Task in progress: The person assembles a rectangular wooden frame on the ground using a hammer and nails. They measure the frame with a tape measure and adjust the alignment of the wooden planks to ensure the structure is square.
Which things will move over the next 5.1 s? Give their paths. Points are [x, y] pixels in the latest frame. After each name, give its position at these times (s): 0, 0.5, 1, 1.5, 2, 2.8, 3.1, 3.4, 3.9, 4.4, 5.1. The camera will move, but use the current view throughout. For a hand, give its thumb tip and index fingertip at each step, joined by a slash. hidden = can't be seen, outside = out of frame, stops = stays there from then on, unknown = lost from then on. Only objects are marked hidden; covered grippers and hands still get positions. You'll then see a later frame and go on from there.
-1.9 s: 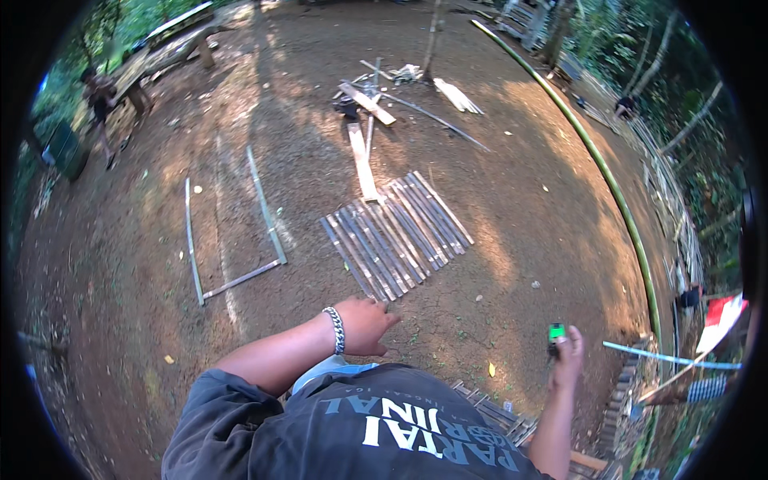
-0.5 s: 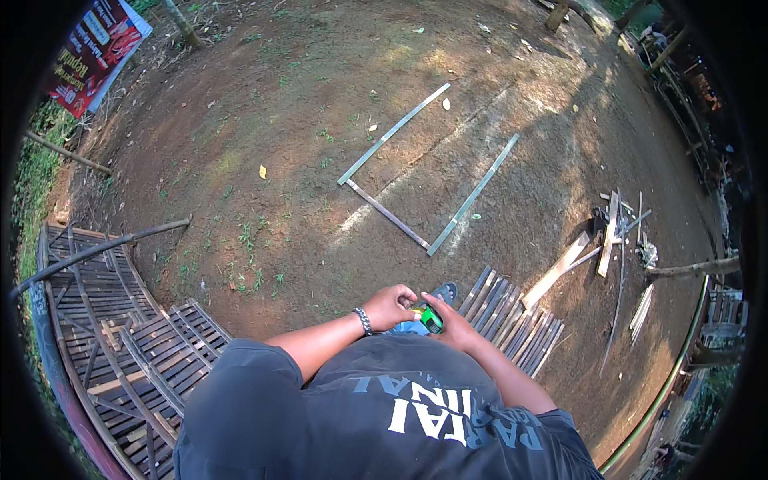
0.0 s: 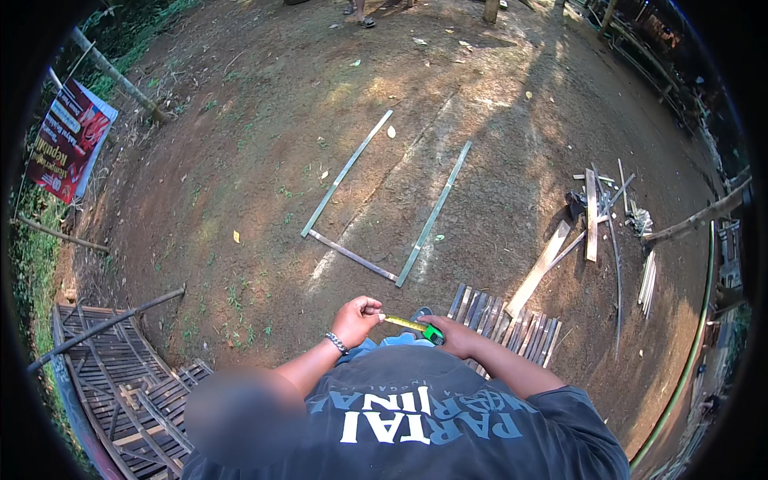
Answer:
green and black tape measure: [433, 335] [412, 304] [381, 277] hidden hidden hidden hidden hidden [459, 152] [453, 112] [588, 144]
left hand: [382, 317]/[379, 308] [389, 306]/[386, 300] [392, 280]/[399, 277] [321, 299]/[322, 298] [317, 293]/[318, 292] [304, 280]/[306, 283] [327, 258]/[326, 259] [379, 222]/[375, 223] [464, 157]/[458, 157] [465, 123]/[466, 125] [590, 146]/[587, 152]
right hand: [430, 353]/[420, 319] [404, 321]/[411, 287] [396, 285]/[406, 273] [417, 371]/[422, 377] [413, 346]/[417, 351] [425, 334]/[434, 336] [441, 348]/[443, 354] [470, 321]/[471, 327] [550, 253]/[552, 259] [564, 232]/[565, 241] [569, 239]/[564, 245]

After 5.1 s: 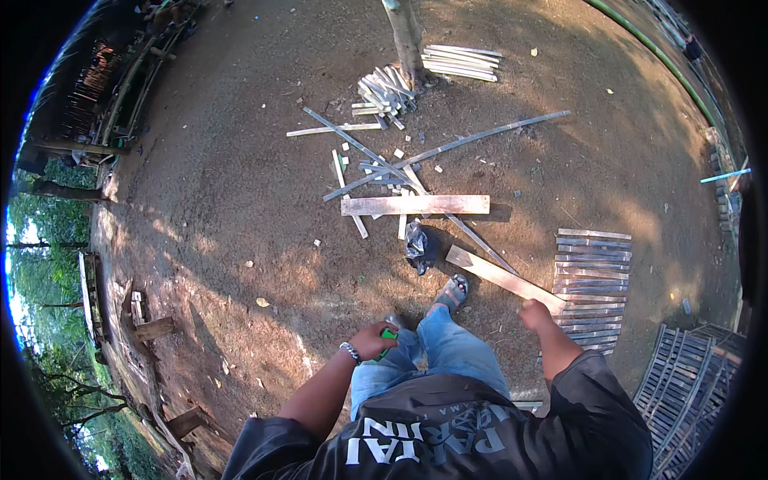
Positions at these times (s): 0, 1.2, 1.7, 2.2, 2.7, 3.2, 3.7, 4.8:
green and black tape measure: [385, 340] [423, 273] [418, 265] [414, 257] [409, 223] [385, 216] [373, 238] [403, 288]
black plastic bag: [419, 246] [419, 246] [421, 248] [422, 238] [420, 239] [414, 229] [412, 225] [419, 251]
wooden-handled hatchet: [415, 181] [415, 181] [415, 181] [415, 181] [415, 181] [415, 181] [424, 184] [491, 232]
left hand: [395, 344]/[394, 329] [420, 274]/[429, 269] [415, 280]/[421, 274] [415, 261]/[419, 255] [414, 227]/[417, 218] [392, 213]/[393, 210] [379, 237]/[383, 235] [416, 286]/[410, 279]
right hand: [518, 312]/[522, 312] [446, 233]/[449, 235] [446, 233]/[448, 233] [439, 228]/[440, 228] [417, 225]/[419, 223] [400, 207]/[406, 204] [424, 187]/[430, 182] [480, 240]/[483, 237]

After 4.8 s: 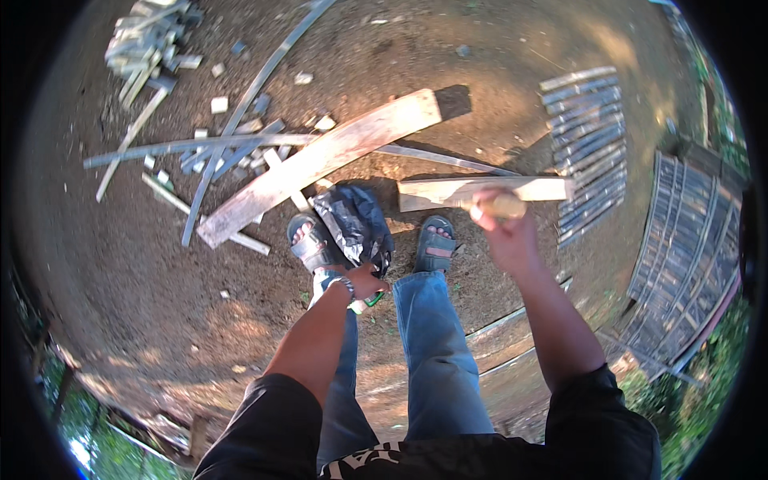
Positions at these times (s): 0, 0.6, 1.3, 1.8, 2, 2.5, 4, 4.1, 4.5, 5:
green and black tape measure: [371, 298] [344, 375] [536, 444] [587, 428] [596, 419] [588, 412] [574, 375] [577, 371] [587, 356] [568, 424]
black plastic bag: [354, 226] [361, 240] [508, 343] [568, 354] [568, 342] [556, 350] [556, 345] [558, 342] [580, 310] [582, 306]
wooden-handled hatchet: [502, 206] [520, 404] [511, 474] [512, 435] [519, 436] [550, 428] [538, 429] [536, 429] stops
left hand: [386, 288]/[369, 272] [352, 337]/[352, 316] [547, 406]/[539, 401] [589, 409]/[587, 404] [588, 400]/[585, 394] [578, 402]/[574, 383] [578, 374]/[572, 360] [580, 371]/[574, 357] [588, 353]/[585, 343] [555, 415]/[549, 415]
right hand: [472, 213]/[476, 202] [390, 404]/[389, 402] outside/[506, 463] [501, 440]/[496, 435] [504, 449]/[497, 444] [537, 440]/[533, 437] [531, 447]/[525, 442] [529, 447]/[524, 442] stops

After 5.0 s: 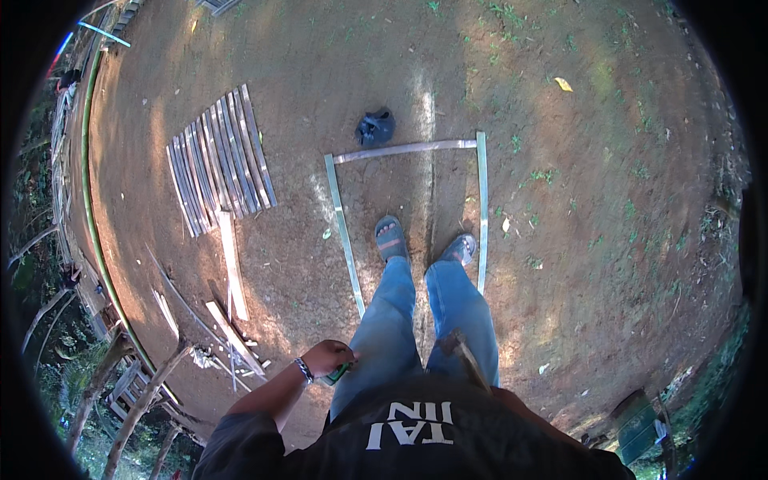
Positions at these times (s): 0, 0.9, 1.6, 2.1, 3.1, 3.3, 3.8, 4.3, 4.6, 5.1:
green and black tape measure: [337, 372] hidden [438, 208] [472, 201] [527, 156] stops
wooden-handled hatchet: [468, 360] [491, 370] [527, 195] stops
long green bamboo slat: [484, 214] [484, 214] [484, 214] [484, 214] [471, 205] [464, 145] stops
left hand: [355, 355]/[353, 360] [339, 396]/[342, 390] [441, 196]/[445, 200] [465, 186]/[470, 193] [438, 150]/[438, 149] [436, 144]/[431, 137] [431, 144]/[427, 137] [427, 137]/[425, 136] stops
right hand: [481, 399]/[480, 388] [480, 430]/[475, 413] [528, 221]/[538, 214] [467, 212]/[477, 191] [477, 155]/[488, 146] [470, 151]/[483, 145] stops

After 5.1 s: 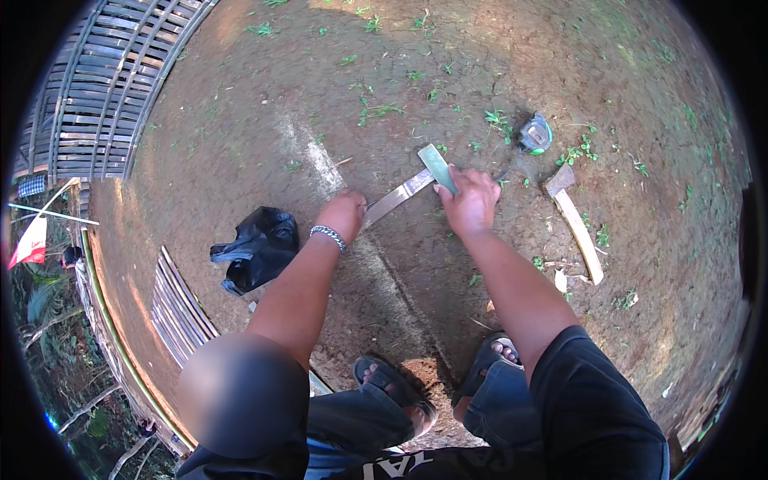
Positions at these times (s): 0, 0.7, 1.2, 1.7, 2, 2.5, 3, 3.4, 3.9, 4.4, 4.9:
wooden-handled hatchet: [576, 222] [576, 222] [576, 222] [576, 222] [576, 222] [576, 222] [576, 222] [574, 217] [565, 235] [475, 209] [462, 206]
long green bamboo slat: [442, 174] [441, 174] [445, 175] [488, 237] [488, 237] [482, 238] [476, 240] [403, 199] stops
small metal nail: hidden hidden hidden [431, 263] [437, 250] [433, 182] [440, 167] stops
left hand: [363, 207]/[361, 206] [362, 205]/[360, 204] [396, 226]/[396, 229] [425, 262]/[426, 267] [433, 248]/[434, 241] [432, 183]/[432, 179] [437, 170]/[436, 168] stops
right hand: [440, 189]/[452, 168] [440, 190]/[452, 169] [441, 190]/[453, 168] [441, 266]/[438, 263] [441, 253]/[441, 251] [477, 251]/[482, 233] [498, 271]/[502, 258] [568, 252]/[579, 225] [562, 266]/[569, 247] [476, 256]/[490, 228] [475, 248]/[484, 215]

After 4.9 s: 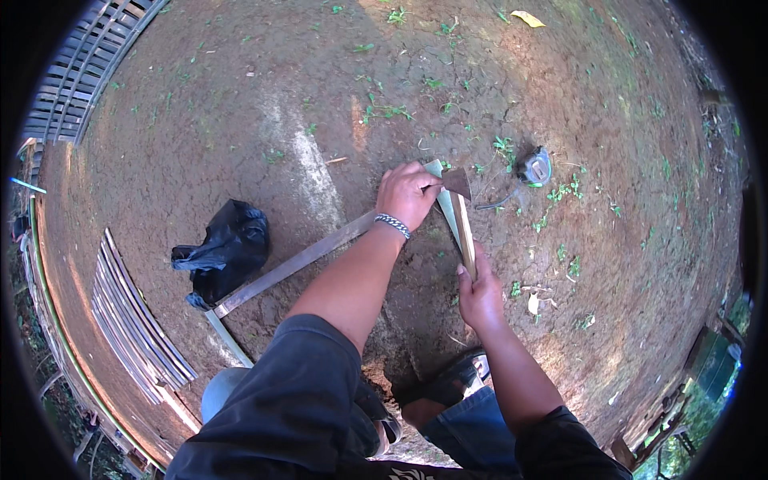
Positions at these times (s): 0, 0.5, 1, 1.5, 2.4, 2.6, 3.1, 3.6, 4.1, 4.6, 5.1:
wooden-handled hatchet: [462, 228] [467, 227] [470, 224] [479, 226] [478, 231] [489, 230] [480, 235] [480, 232] [483, 229] [490, 231] [509, 234]
long green bamboo slat: [454, 226] [454, 226] [454, 226] [454, 226] [454, 226] [454, 226] [477, 263] [477, 255] [491, 257] [493, 258] [488, 243]
left hand: [439, 186]/[437, 184] [441, 186]/[439, 184] [441, 186]/[439, 183] [441, 186]/[437, 184] [440, 188]/[437, 182] [438, 198]/[432, 162] [430, 176]/[429, 158] [430, 171]/[430, 160] [425, 176]/[429, 159] [464, 253]/[476, 238] [493, 227]/[493, 221]
right hand: [464, 270]/[477, 238] [466, 269]/[481, 239] [470, 266]/[482, 237] [470, 268]/[484, 238] [473, 274]/[486, 244] [475, 273]/[491, 249] [467, 271]/[483, 251] [467, 271]/[479, 252] [465, 268]/[477, 249] [471, 266]/[479, 251] [483, 270]/[488, 264]

